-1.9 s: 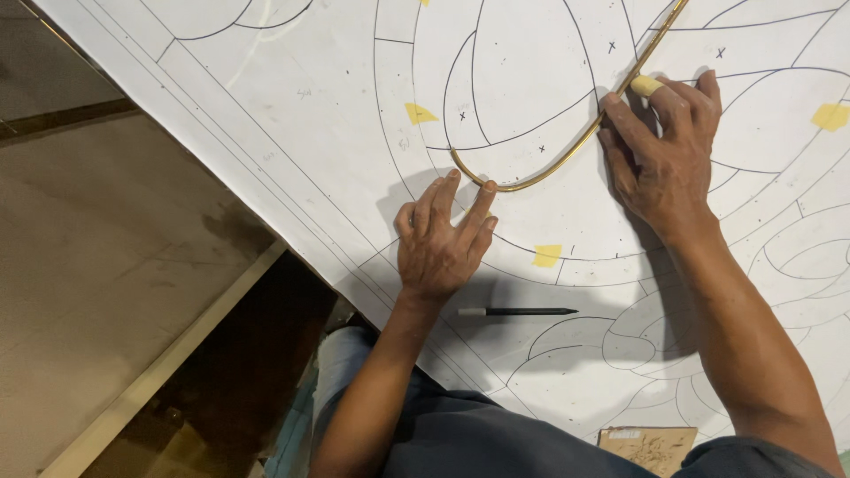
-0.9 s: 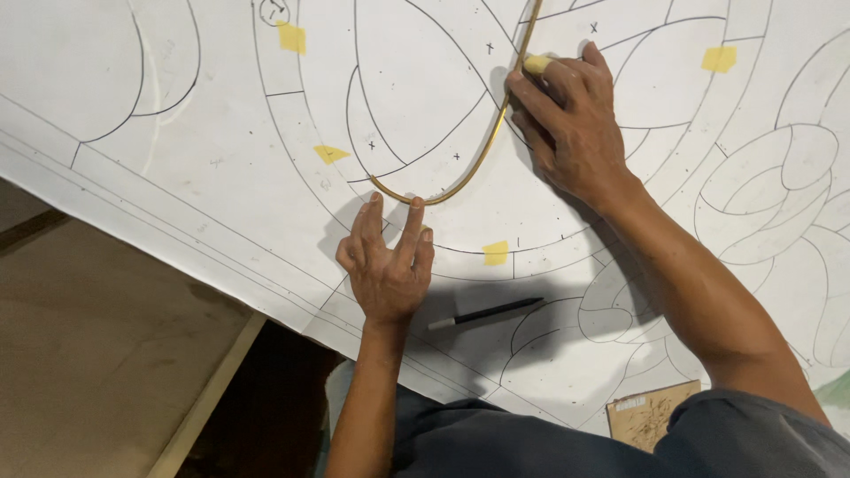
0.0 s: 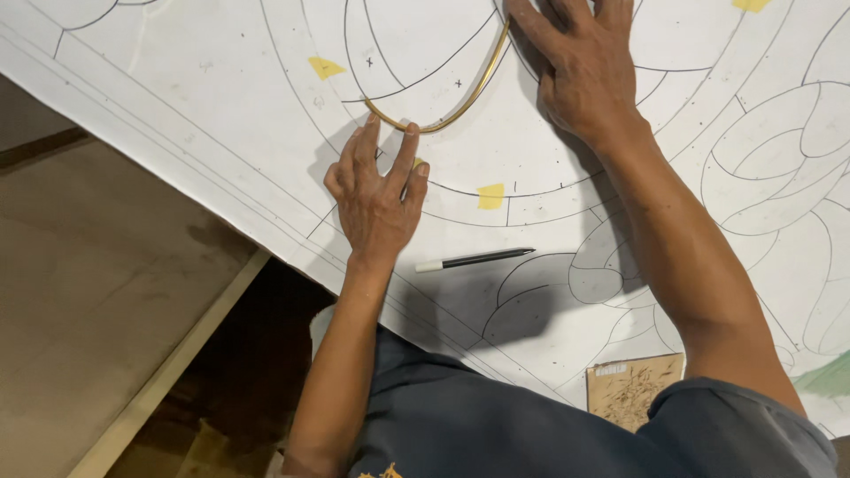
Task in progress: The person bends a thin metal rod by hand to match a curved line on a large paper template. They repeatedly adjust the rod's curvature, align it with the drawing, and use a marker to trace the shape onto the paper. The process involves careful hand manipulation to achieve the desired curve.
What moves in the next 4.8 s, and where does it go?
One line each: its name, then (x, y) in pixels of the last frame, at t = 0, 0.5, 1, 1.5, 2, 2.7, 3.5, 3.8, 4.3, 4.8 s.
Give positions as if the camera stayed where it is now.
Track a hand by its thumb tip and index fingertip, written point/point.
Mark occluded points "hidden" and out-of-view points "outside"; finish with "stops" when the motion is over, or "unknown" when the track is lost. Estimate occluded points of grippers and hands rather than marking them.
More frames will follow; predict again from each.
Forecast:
curved brass rod: (486, 76) (489, 78) (489, 75) (479, 97) (481, 93) (494, 73) (492, 67) stops
left hand: (420, 161)/(415, 130) (419, 160)/(415, 129) (424, 158)/(408, 126) (464, 110)/(456, 126) (459, 107)/(452, 121) (418, 160)/(391, 119) (415, 154)/(400, 123) (412, 152)/(399, 123) stops
right hand: (570, 65)/outside (574, 70)/(512, 3) (554, 39)/outside (474, 91)/(496, 70) (474, 82)/(499, 67) (547, 33)/outside (539, 24)/outside (537, 23)/outside (559, 32)/outside (558, 34)/outside

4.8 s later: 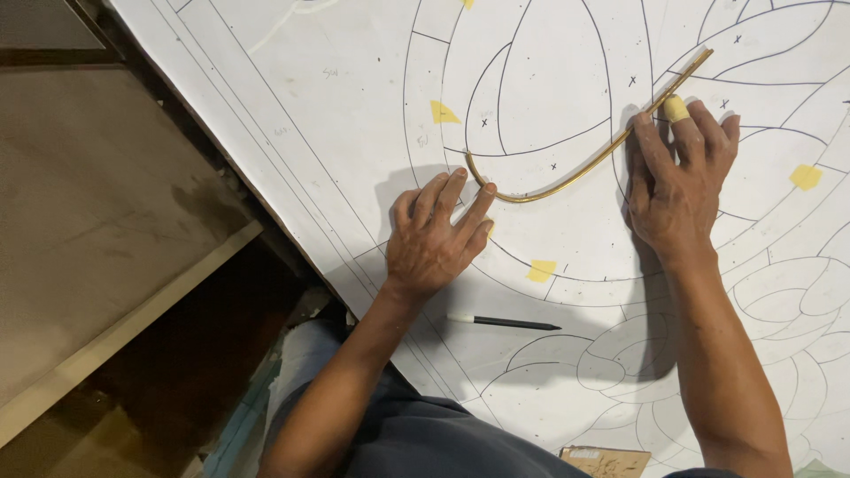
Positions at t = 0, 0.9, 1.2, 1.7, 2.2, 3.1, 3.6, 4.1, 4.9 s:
black marker with white cap: (503, 321) (503, 321) (503, 321) (503, 321) (495, 315) (504, 249) (487, 230) (484, 227) (480, 228)
left hand: (487, 212)/(489, 187) (496, 226)/(496, 192) (502, 234)/(500, 192) (502, 242)/(505, 193) (489, 246)/(504, 194) (477, 241)/(489, 196) (469, 237)/(476, 209) (463, 237)/(472, 210) (464, 232)/(475, 203)
right hand: (651, 158)/(637, 118) (636, 145)/(647, 123) (638, 158)/(647, 123) (659, 158)/(683, 140) (522, 339)/(524, 320) (491, 196)/(506, 205) (490, 167)/(489, 187) (488, 173)/(485, 188) (485, 173)/(485, 190)

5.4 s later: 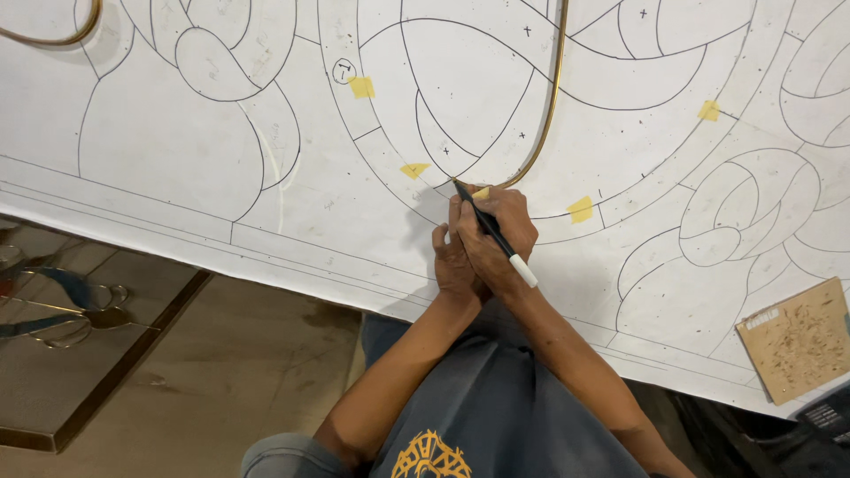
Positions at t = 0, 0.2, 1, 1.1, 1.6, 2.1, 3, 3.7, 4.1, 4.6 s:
curved brass rod: (552, 98) (551, 107) (548, 117) (546, 119) (543, 121) (543, 121) (542, 121) (545, 120) (546, 121) (554, 106)
black marker with white cap: (495, 234) (496, 234) (623, 143) (622, 144) (617, 146) (617, 146) (615, 149) (611, 152) (615, 152) (649, 154)
left hand: (493, 224)/(485, 202) (496, 224)/(487, 202) (529, 237)/(498, 192) (529, 236)/(499, 191) (530, 231)/(494, 192) (530, 231)/(493, 191) (530, 231)/(494, 191) (531, 231)/(494, 191) (530, 232)/(494, 191) (532, 233)/(503, 186)
right hand: (465, 198)/(473, 209) (464, 198)/(473, 209) (584, 107)/(595, 117) (584, 106)/(596, 119) (586, 110)/(595, 114) (587, 109)/(597, 113) (590, 112)/(598, 118) (586, 113)/(597, 117) (590, 113)/(599, 116) (627, 109)/(636, 116)

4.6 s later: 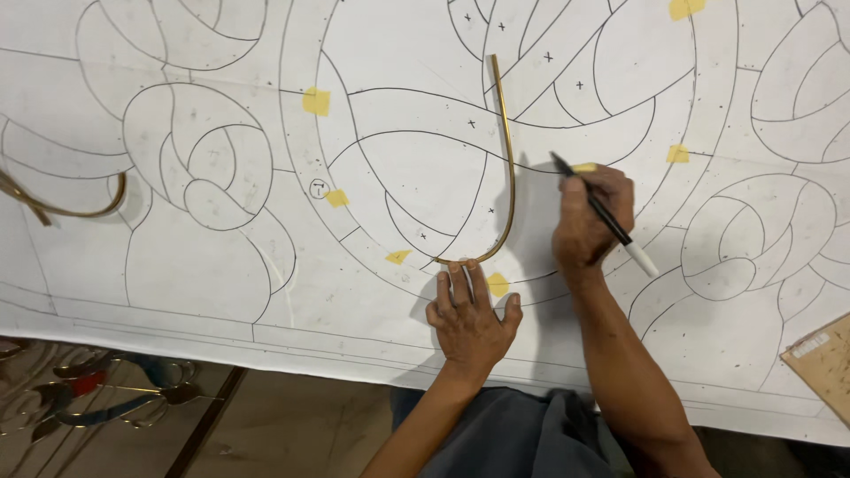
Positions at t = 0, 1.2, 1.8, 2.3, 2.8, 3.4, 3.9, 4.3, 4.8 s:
curved brass rod: (511, 175) (458, 193) (380, 183) (341, 156) (353, 162) (378, 175) (381, 170) stops
black marker with white cap: (606, 215) (703, 216) stops
left hand: (516, 295)/(474, 260) (448, 341)/(402, 337) (314, 376)/(257, 385) (162, 315)/(105, 303) (172, 309)/(132, 290) stops
right hand: (574, 176)/(585, 181) (545, 150)/(552, 142) (454, 243)/(458, 240) (417, 256)/(433, 244) (422, 264)/(442, 257) (413, 280)/(412, 287) (411, 275)/(413, 280) (405, 282)/(425, 280) (411, 280)/(419, 276)

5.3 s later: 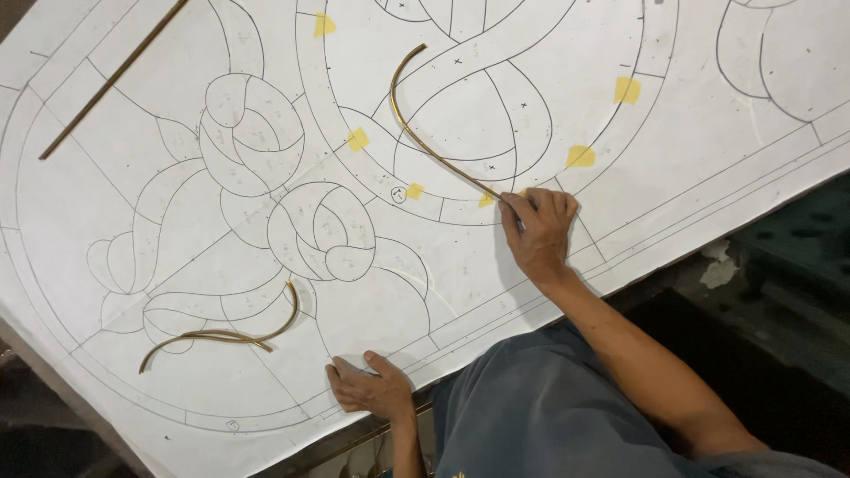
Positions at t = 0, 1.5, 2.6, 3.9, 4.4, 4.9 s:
curved brass rod: (420, 142) (417, 143) (363, 231) (319, 91) (317, 90) (329, 108)
left hand: (366, 355)/(335, 361) (477, 329)/(459, 330) (351, 237)/(371, 218) (310, 89)/(317, 95) (312, 82)/(315, 91) (330, 105)/(331, 113)
right hand: (504, 201)/(503, 198) (506, 224)/(504, 197) (475, 273)/(474, 269) (400, 151)/(400, 150) (392, 149)/(402, 143) (413, 164)/(413, 164)

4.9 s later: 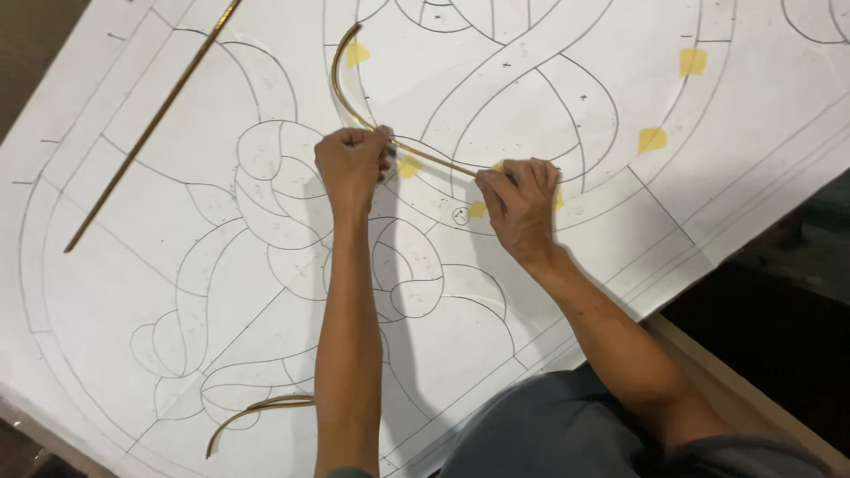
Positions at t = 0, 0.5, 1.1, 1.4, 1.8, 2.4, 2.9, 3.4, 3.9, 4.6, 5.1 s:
curved brass rod: (382, 137) (483, 165) (484, 164) (483, 163) (483, 163) (486, 194) (491, 211) (510, 202) (503, 207) (481, 231) (487, 230)
left hand: (384, 134)/(382, 142) (499, 165)/(491, 175) (497, 161)/(488, 172) (497, 158)/(488, 171) (498, 160)/(489, 172) (476, 198)/(492, 188) (482, 217)/(506, 211) (491, 202)/(498, 201) (492, 208)/(502, 206) (477, 232)/(514, 233) (486, 231)/(523, 237)
right hand: (482, 180)/(482, 180) (594, 188)/(595, 189) (586, 197)/(604, 180) (587, 195)/(594, 186) (590, 193)/(590, 193) (606, 218)/(601, 217) (649, 210)/(618, 200) (649, 201)/(628, 212) (651, 206)/(614, 196) (664, 220)/(623, 222) (662, 215)/(625, 226)

